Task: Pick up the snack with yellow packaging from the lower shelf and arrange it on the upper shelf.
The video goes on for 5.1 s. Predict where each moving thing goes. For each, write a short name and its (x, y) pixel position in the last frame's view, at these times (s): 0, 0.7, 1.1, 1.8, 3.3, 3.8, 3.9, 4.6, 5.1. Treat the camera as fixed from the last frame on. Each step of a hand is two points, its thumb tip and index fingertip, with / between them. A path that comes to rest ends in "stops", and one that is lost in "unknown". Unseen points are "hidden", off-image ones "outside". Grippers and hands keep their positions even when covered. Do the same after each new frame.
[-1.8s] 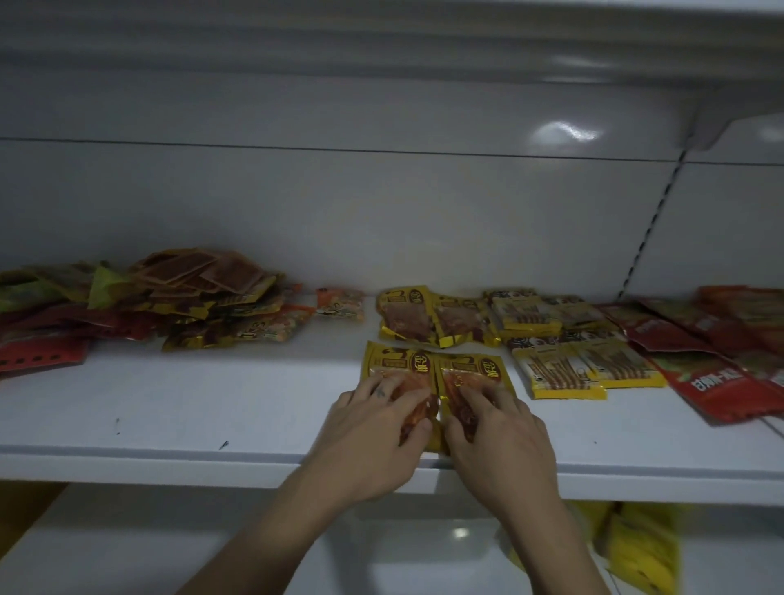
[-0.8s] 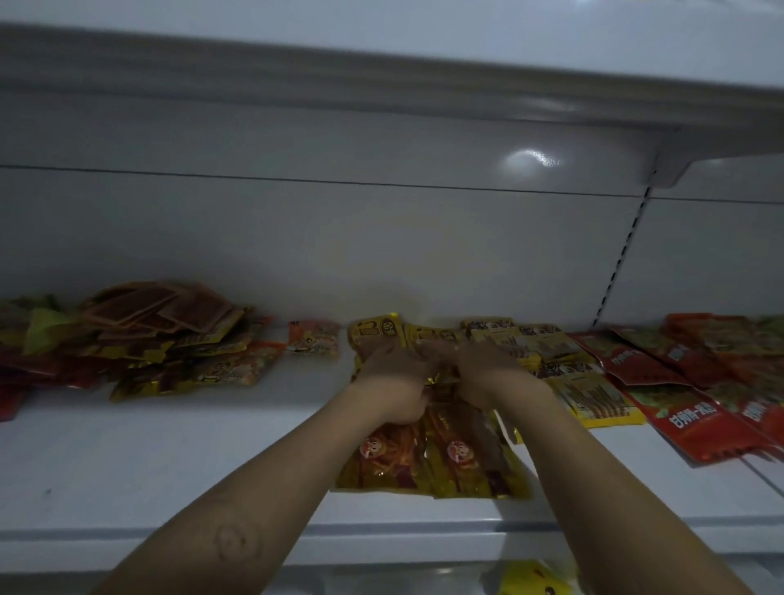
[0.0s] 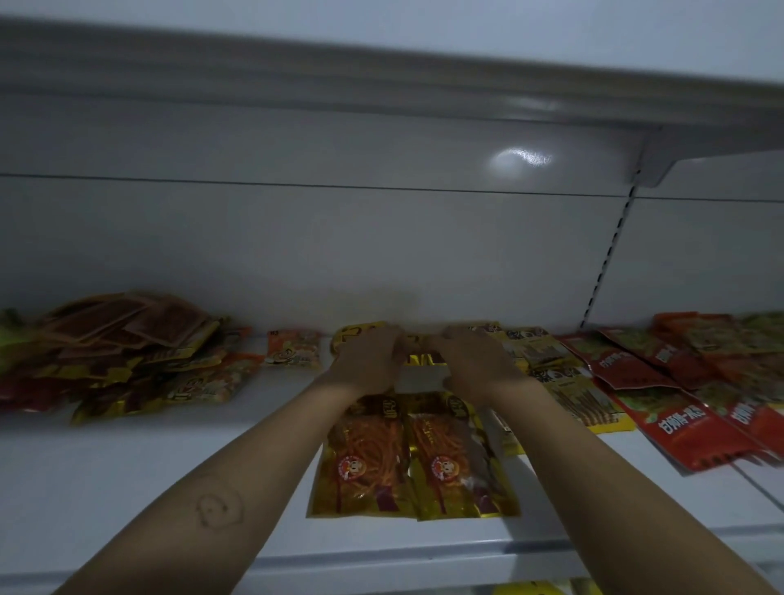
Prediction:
yellow snack pouch with clear window: (361, 343) (362, 348) (364, 353) (366, 359) stops
yellow snack pouch with clear window: hidden hidden hidden hidden hidden hidden hidden (92, 352) outside
yellow snack pouch with clear window: hidden hidden hidden hidden hidden hidden hidden (112, 397) (66, 417)
left hand: (401, 349)/(403, 352) (407, 381)/(412, 368) (363, 375)/(374, 357) (379, 422)/(383, 387) (204, 405)/(222, 373) (81, 421)/(108, 400) (62, 410)/(86, 382) (72, 379)/(78, 357) outside
right hand: (447, 366)/(425, 342) (468, 375)/(431, 366) (407, 371)/(402, 363) (428, 430)/(414, 408) (222, 398)/(234, 365) (101, 415)/(123, 397) (91, 415)/(115, 388) (84, 418)/(126, 387) (94, 388)/(73, 406)

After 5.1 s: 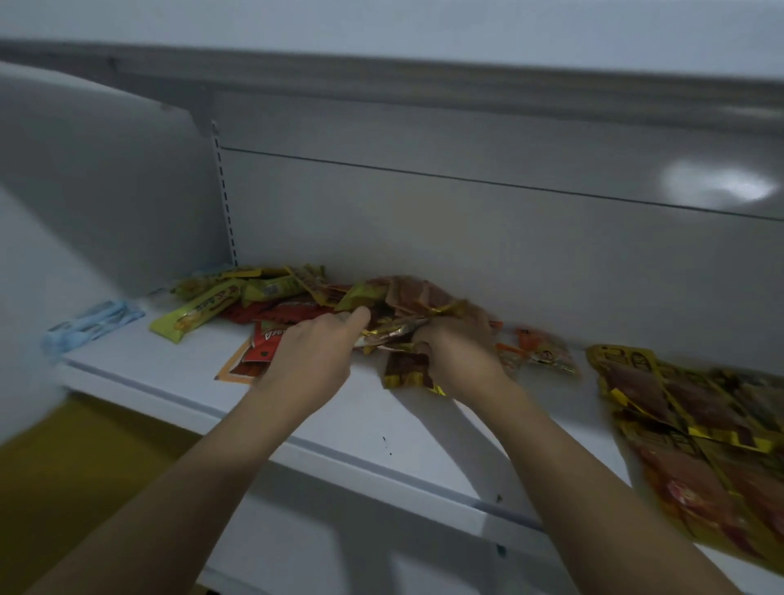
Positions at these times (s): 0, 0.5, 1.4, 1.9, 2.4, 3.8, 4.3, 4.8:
yellow snack pouch with clear window: (390, 331) (438, 412) (508, 425) (667, 436) (691, 477) (667, 471) stops
yellow snack pouch with clear window: (414, 367) (486, 443) (556, 449) (752, 458) outside (772, 491) (761, 496) (760, 492)
left hand: (334, 338)/(358, 315) (412, 454)/(416, 435) (479, 438)/(508, 411) (619, 441)/(672, 397) (778, 521)/(718, 447) (738, 507)/(713, 460) (733, 493)/(714, 454) (718, 482)/(696, 444)
right hand: (433, 350)/(421, 360) (549, 476)/(536, 476) (588, 460)/(535, 419) outside/(780, 444) outside/(783, 478) (712, 459)/(685, 444) (698, 452)/(677, 446) (719, 460)/(696, 433)

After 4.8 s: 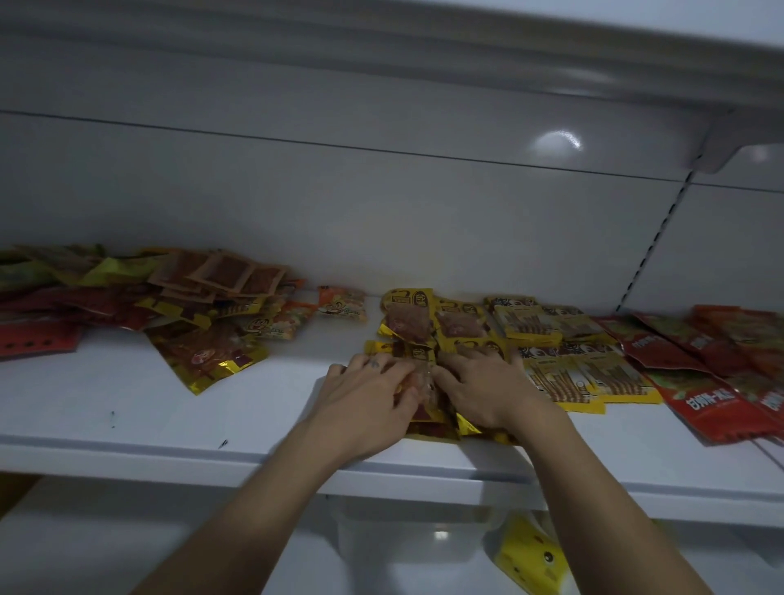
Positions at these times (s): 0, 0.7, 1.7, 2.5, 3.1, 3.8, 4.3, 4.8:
yellow snack pouch with clear window: (208, 352) (208, 352) (208, 352) (193, 371) (162, 373) (188, 356) (370, 275) (403, 309)
yellow snack pouch with clear window: hidden hidden hidden (173, 306) (187, 367) (220, 338) (481, 271) (459, 309)
left hand: (416, 384)/(418, 357) (441, 414)/(434, 356) (285, 363)/(285, 331) (169, 379)/(176, 351) (111, 366)/(152, 346) (157, 356)/(188, 336) (386, 293)/(390, 269) (419, 319)/(426, 306)
right hand: (432, 366)/(434, 349) (459, 376)/(456, 354) (301, 346)/(302, 321) (175, 310)/(184, 303) (174, 404)/(199, 393) (230, 355)/(203, 332) (479, 281)/(468, 258) (451, 315)/(443, 300)

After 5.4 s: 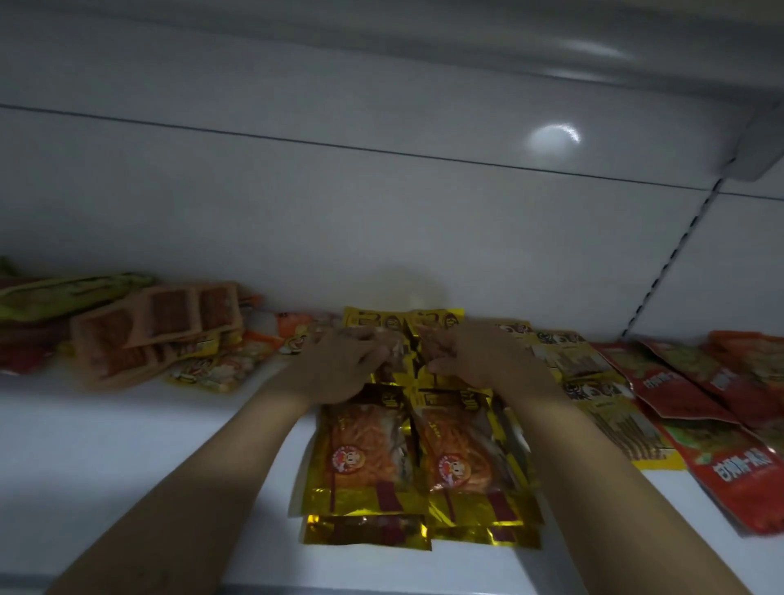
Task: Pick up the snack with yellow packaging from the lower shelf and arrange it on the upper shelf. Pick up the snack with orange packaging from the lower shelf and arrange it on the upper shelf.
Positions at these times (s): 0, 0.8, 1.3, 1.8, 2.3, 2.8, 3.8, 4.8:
yellow snack pouch with clear window: (467, 456) (467, 456) (462, 456) (460, 456) (473, 435) stops
bunch of orange snack stick packets: (113, 342) (113, 342) (113, 342) (113, 342) (113, 342) (113, 342) (124, 334) (102, 295)
bunch of orange snack stick packets: (187, 312) (187, 312) (187, 312) (187, 312) (187, 312) (187, 312) (190, 315) (164, 283)
left hand: (384, 349)/(394, 337) (377, 344)/(384, 326) (403, 474)/(410, 409) (392, 491)/(409, 423) (289, 456)/(305, 383) (33, 440)/(89, 391) (100, 325)/(120, 293) (71, 278)/(96, 290)
right hand: (426, 365)/(438, 347) (428, 363)/(440, 319) (430, 465)/(419, 400) (436, 468)/(433, 398) (311, 425)/(325, 361) (120, 407)/(140, 362) (167, 330)/(207, 290) (136, 300)/(144, 285)

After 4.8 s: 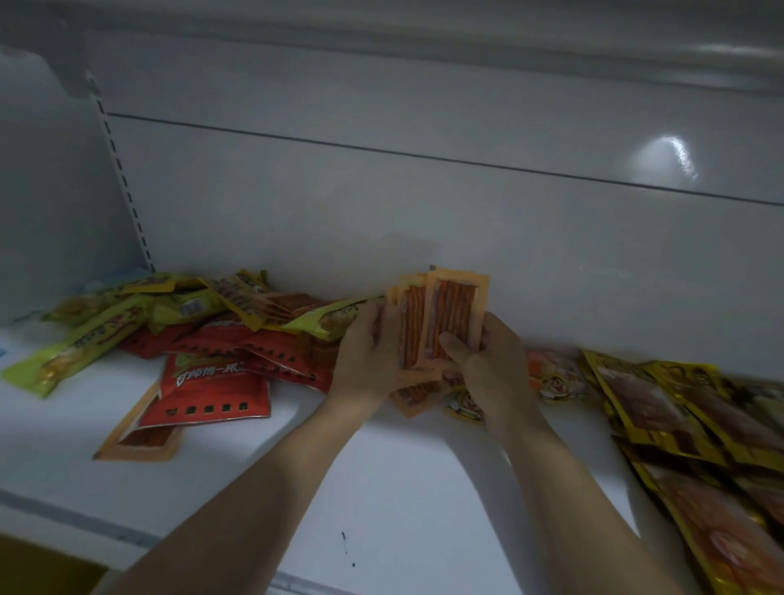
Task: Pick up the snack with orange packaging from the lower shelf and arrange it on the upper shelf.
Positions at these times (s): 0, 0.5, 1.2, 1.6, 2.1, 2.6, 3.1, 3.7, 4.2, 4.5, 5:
bunch of orange snack stick packets: (410, 326) (401, 332) (412, 355) (412, 350) (405, 346) (417, 327) (445, 391) (727, 438) outside hidden hidden
bunch of orange snack stick packets: (453, 317) (453, 319) (473, 322) (461, 335) (449, 327) (493, 315) (515, 431) outside hidden hidden hidden
left hand: (400, 311)/(407, 321) (411, 338)/(402, 313) (424, 359)/(395, 321) (415, 366)/(394, 322) (403, 362)/(386, 320) (420, 338)/(406, 317) (451, 409)/(443, 371) (782, 472)/(743, 447) outside unknown
right hand: (439, 334)/(440, 318) (441, 330)/(455, 325) (465, 329)/(486, 334) (445, 350)/(475, 341) (441, 344)/(468, 316) (476, 312)/(478, 314) (493, 442)/(500, 419) outside unknown

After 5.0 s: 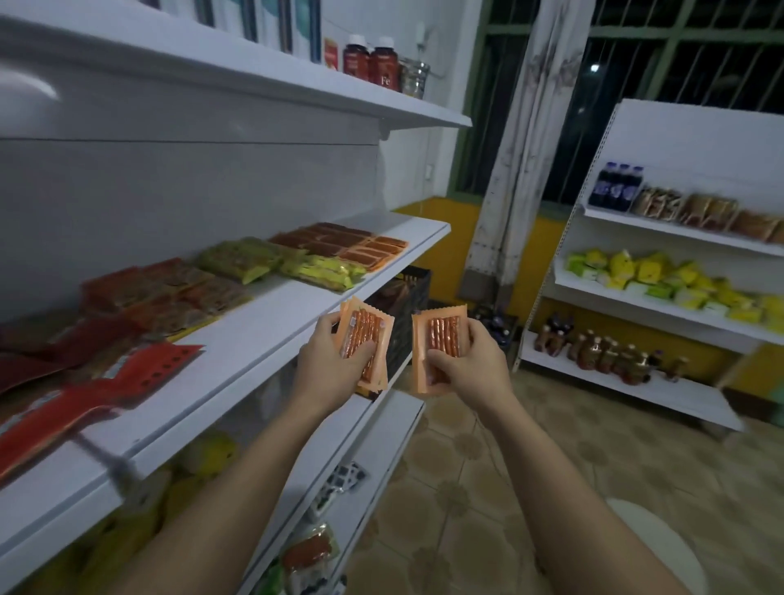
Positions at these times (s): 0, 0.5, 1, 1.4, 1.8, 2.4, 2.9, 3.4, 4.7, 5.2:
bunch of orange snack stick packets: (364, 342) (415, 284) (439, 243) (386, 225) (362, 218) (344, 198) (342, 188) (332, 206) (361, 217) (361, 223)
bunch of orange snack stick packets: (441, 347) (466, 291) (462, 245) (413, 225) (382, 210) (350, 192) (339, 184) (347, 206) (374, 201) (374, 201)
orange snack stick packet: hidden hidden hidden hidden hidden hidden hidden (335, 207) (369, 216) (386, 228)
left hand: (370, 337)/(347, 313) (422, 283)/(411, 274) (445, 242)/(433, 238) (391, 222)/(378, 220) (362, 215)/(361, 222) (347, 186)/(338, 196) (348, 185)/(342, 187) (334, 205)/(332, 204) (370, 212)/(364, 216) (365, 221)/(356, 221)
right hand: (430, 349)/(446, 322) (461, 288)/(471, 274) (464, 243)/(465, 233) (413, 223)/(414, 215) (384, 209)/(383, 202) (353, 191)/(349, 185) (340, 182)/(338, 190) (348, 204)/(347, 208) (371, 218)/(366, 212) (388, 225)/(380, 217)

